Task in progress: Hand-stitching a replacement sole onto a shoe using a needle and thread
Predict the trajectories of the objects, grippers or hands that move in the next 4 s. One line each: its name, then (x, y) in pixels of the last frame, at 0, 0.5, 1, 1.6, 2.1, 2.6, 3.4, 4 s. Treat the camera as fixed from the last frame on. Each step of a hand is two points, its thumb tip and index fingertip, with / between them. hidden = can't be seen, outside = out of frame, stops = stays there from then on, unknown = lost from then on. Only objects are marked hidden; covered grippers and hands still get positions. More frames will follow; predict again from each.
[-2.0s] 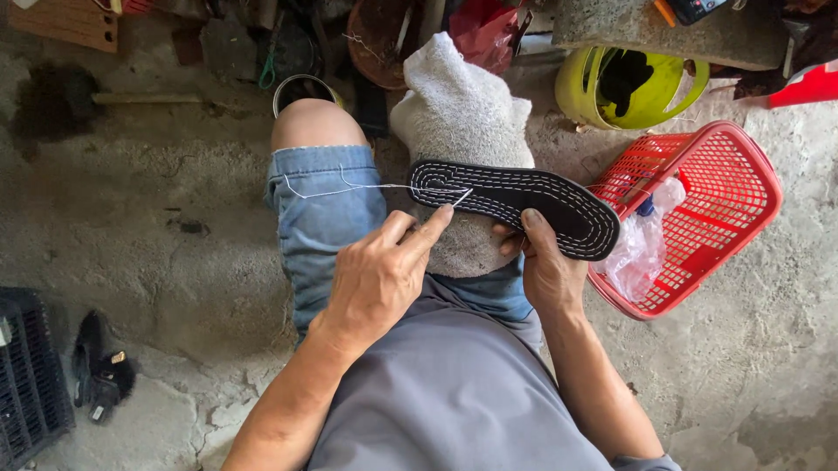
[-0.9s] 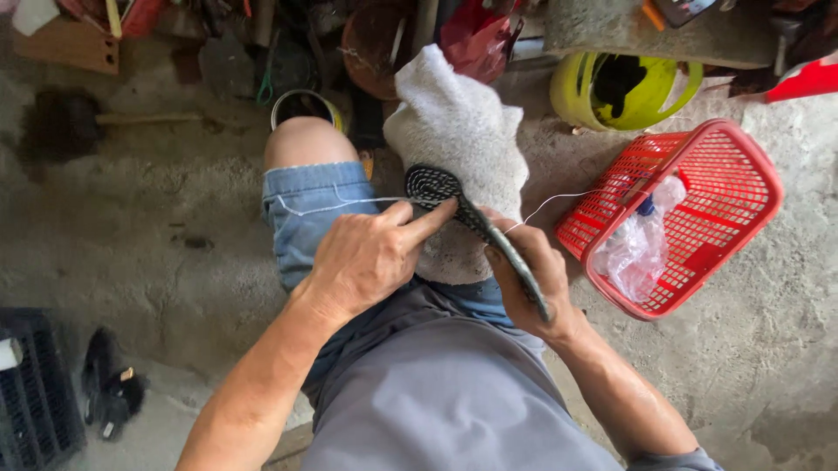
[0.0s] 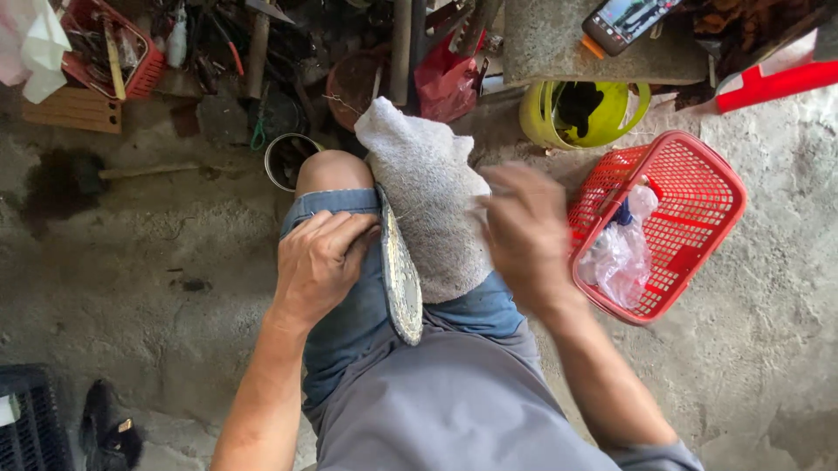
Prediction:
black shoe sole with white stitching: (401, 268) (399, 270) (398, 266) (396, 256) (390, 266) (434, 225) (431, 245) (448, 232)
white thread: (522, 209) (525, 191) (513, 206) (526, 197) (539, 218) (330, 216) (338, 212) (323, 213)
left hand: (377, 228)/(376, 230) (372, 224)/(375, 227) (370, 229)/(373, 230) (368, 239)/(336, 253) (386, 273)/(339, 285) (358, 261)/(343, 263) (387, 265)/(379, 276) (381, 243)/(390, 236)
right hand: (469, 208)/(477, 204) (428, 259)/(429, 254) (411, 234)/(398, 213) (414, 228)/(400, 187) (461, 247)/(463, 269) (461, 252)/(452, 215) (455, 275)/(446, 234) (481, 255)/(489, 275)

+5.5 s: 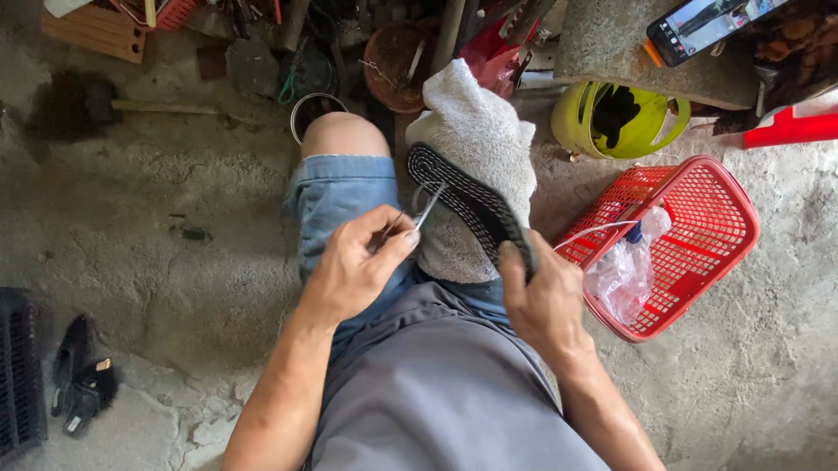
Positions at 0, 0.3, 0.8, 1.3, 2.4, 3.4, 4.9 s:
black shoe sole with white stitching: (474, 207) (442, 243) (422, 232) (422, 232) (436, 228) (508, 207) (527, 204)
metal stitching needle (awl): (416, 222) (371, 229) (306, 238) (393, 210) (430, 232) hidden (485, 202)
white thread: (428, 207) (397, 217) (363, 216) (393, 198) (550, 209) (432, 210) (483, 202)
left hand: (416, 235)/(417, 237) (372, 253)/(380, 254) (288, 248)/(292, 249) (389, 210)/(385, 190) (424, 224)/(429, 214) (390, 233)/(397, 211) (447, 238)/(481, 211)
right hand: (509, 251)/(510, 259) (419, 297)/(449, 230) (580, 221)/(601, 209) (442, 205)/(438, 201) (428, 316)/(469, 221) (547, 233)/(540, 249) (537, 220)/(547, 197)

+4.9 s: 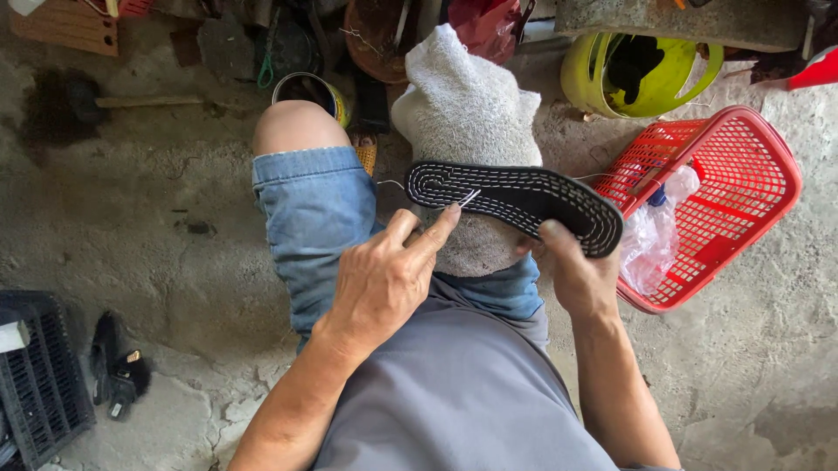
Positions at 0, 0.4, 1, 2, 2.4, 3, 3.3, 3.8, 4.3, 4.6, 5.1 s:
black shoe sole with white stitching: (515, 199) (463, 215) (436, 234) (399, 243) (406, 244) (365, 243) (420, 239) (441, 221) (445, 229) (460, 210) (457, 212)
metal stitching needle (awl): (467, 199) (429, 193) hidden hidden (404, 194) (292, 240) (335, 236) (411, 230) (418, 223) (423, 219) (429, 234)
white thread: (465, 199) (556, 187) (551, 179) (411, 195) (539, 177) (417, 215) (571, 216) (398, 198) (403, 213) (414, 193) (408, 222)
left hand: (427, 241)/(463, 210) (391, 241)/(425, 203) (377, 206)/(413, 193) (376, 196)/(382, 202) (385, 198)/(380, 209) (329, 256)/(275, 267) (417, 264)/(370, 252) (400, 217)/(389, 209) (409, 244)/(392, 268) (406, 206)/(401, 194) (398, 248)/(405, 248)
right hand: (525, 218)/(536, 190) (474, 239)/(486, 215) (433, 267)/(432, 199) (419, 225)/(423, 214) (426, 207)/(406, 182) (442, 239)/(441, 231) (511, 321)/(508, 322) (482, 258)/(469, 211) (482, 251)/(459, 224) (514, 239)/(503, 249) (509, 241)/(496, 249)

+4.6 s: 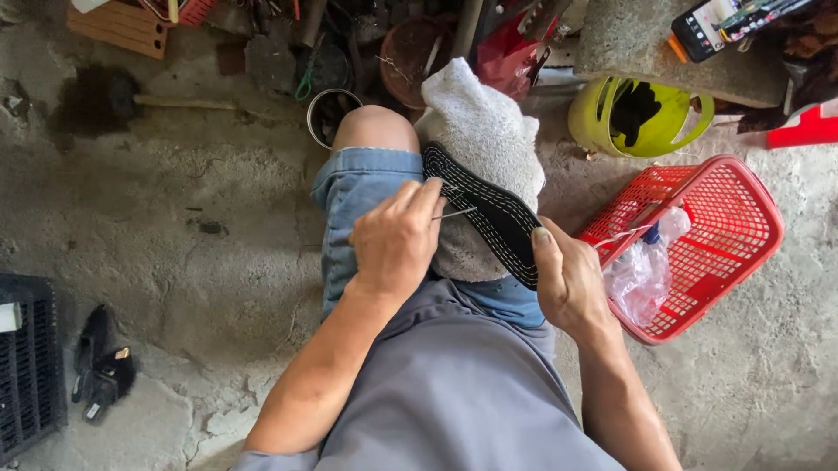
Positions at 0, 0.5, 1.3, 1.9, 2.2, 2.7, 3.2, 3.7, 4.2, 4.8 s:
black shoe sole with white stitching: (486, 213) (484, 213) (482, 221) (478, 228) (478, 225) (479, 220) (498, 198) (502, 195) (503, 194) (488, 216)
metal stitching needle (awl): (457, 213) (461, 228) (468, 250) (473, 259) (480, 263) (481, 255) (477, 223) (472, 190) (470, 188) (456, 191)
white thread: (448, 192) (448, 211) (444, 216) (392, 213) (400, 217) (403, 216) (427, 180) (409, 191) (409, 191) (443, 182)
left hand: (442, 201)/(439, 189) (442, 230)/(447, 231) (449, 227)/(460, 223) (453, 231)/(457, 213) (456, 234)/(463, 215) (451, 234)/(466, 205) (398, 231)/(407, 210) (444, 233)/(461, 199) (440, 228)/(463, 203) (421, 226)/(449, 196)
right hand: (538, 238)/(524, 251) (536, 238)/(520, 248) (527, 253)/(508, 240) (586, 267)/(587, 235) (509, 320)/(515, 237) (509, 305)/(502, 266) (515, 216)/(514, 215) (520, 212)/(520, 213) (523, 214)/(523, 211) (500, 257)/(510, 220)

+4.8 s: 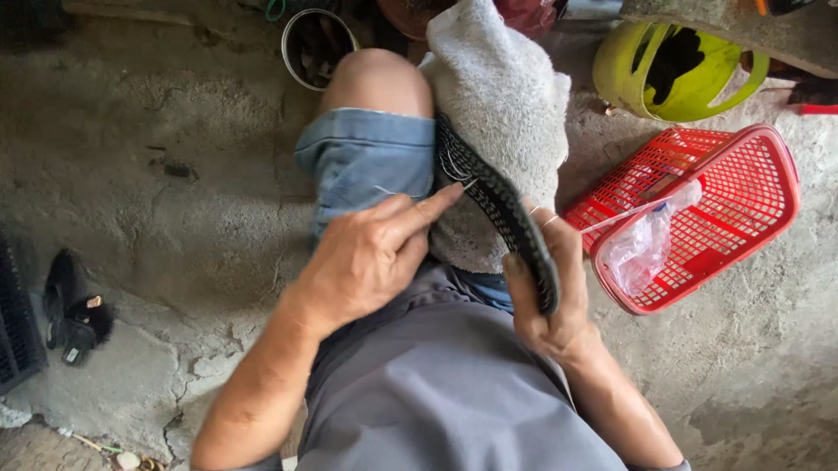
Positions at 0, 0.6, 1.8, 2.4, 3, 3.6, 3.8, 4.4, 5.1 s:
black shoe sole with white stitching: (503, 209) (497, 213) (454, 241) (420, 238) (454, 247) (488, 218) stops
metal stitching needle (awl): (469, 184) (485, 175) (462, 188) hidden hidden hidden hidden (448, 237) (447, 245)
white thread: (452, 167) (624, 234) (611, 204) (445, 185) (643, 264) (435, 189) (442, 180) (445, 196) (441, 230)
left hand: (423, 226)/(460, 191) (436, 214)/(478, 174) (436, 195)/(437, 199) (400, 222)/(331, 228) (443, 254)/(400, 239) (431, 224)/(413, 199) (450, 227)/(460, 214) (424, 216)/(414, 223) (415, 268)/(423, 266)
right hand: (513, 263)/(529, 219) (505, 270)/(514, 218) (483, 197)/(475, 176) (486, 212)/(480, 178) (567, 319)/(554, 319) (527, 264)/(515, 210) (527, 268)/(511, 216) (541, 255)/(518, 227) (535, 255)/(515, 222)

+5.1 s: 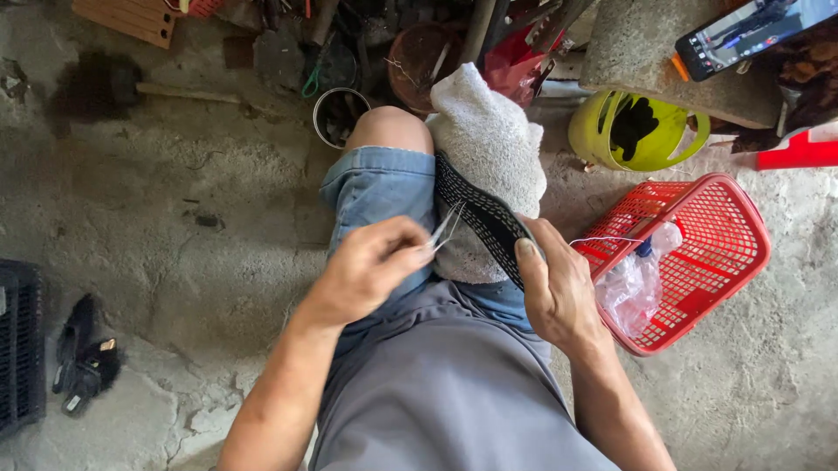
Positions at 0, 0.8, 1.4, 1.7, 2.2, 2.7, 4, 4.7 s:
black shoe sole with white stitching: (487, 220) (491, 229) (489, 230) (488, 223) (499, 216) (504, 209) (489, 217) (474, 235)
metal stitching needle (awl): (452, 246) (451, 256) (475, 260) (487, 263) (471, 238) (453, 211) (466, 204) (457, 203)
white thread: (446, 228) (448, 221) (408, 225) (414, 225) (463, 215) (426, 194) (567, 216) (547, 214)
left hand: (427, 253)/(433, 252) (443, 238)/(444, 239) (447, 249)/(469, 226) (463, 245)/(480, 222) (431, 241)/(450, 223) (431, 231)/(444, 203) (431, 243)/(459, 205) (435, 223)/(447, 197)
right hand: (523, 241)/(506, 222) (530, 269)/(530, 262) (591, 265)/(580, 261) (531, 261)/(516, 235) (568, 233)/(562, 272) (578, 218)/(554, 239) (508, 262)/(512, 218) (577, 237)/(538, 209)

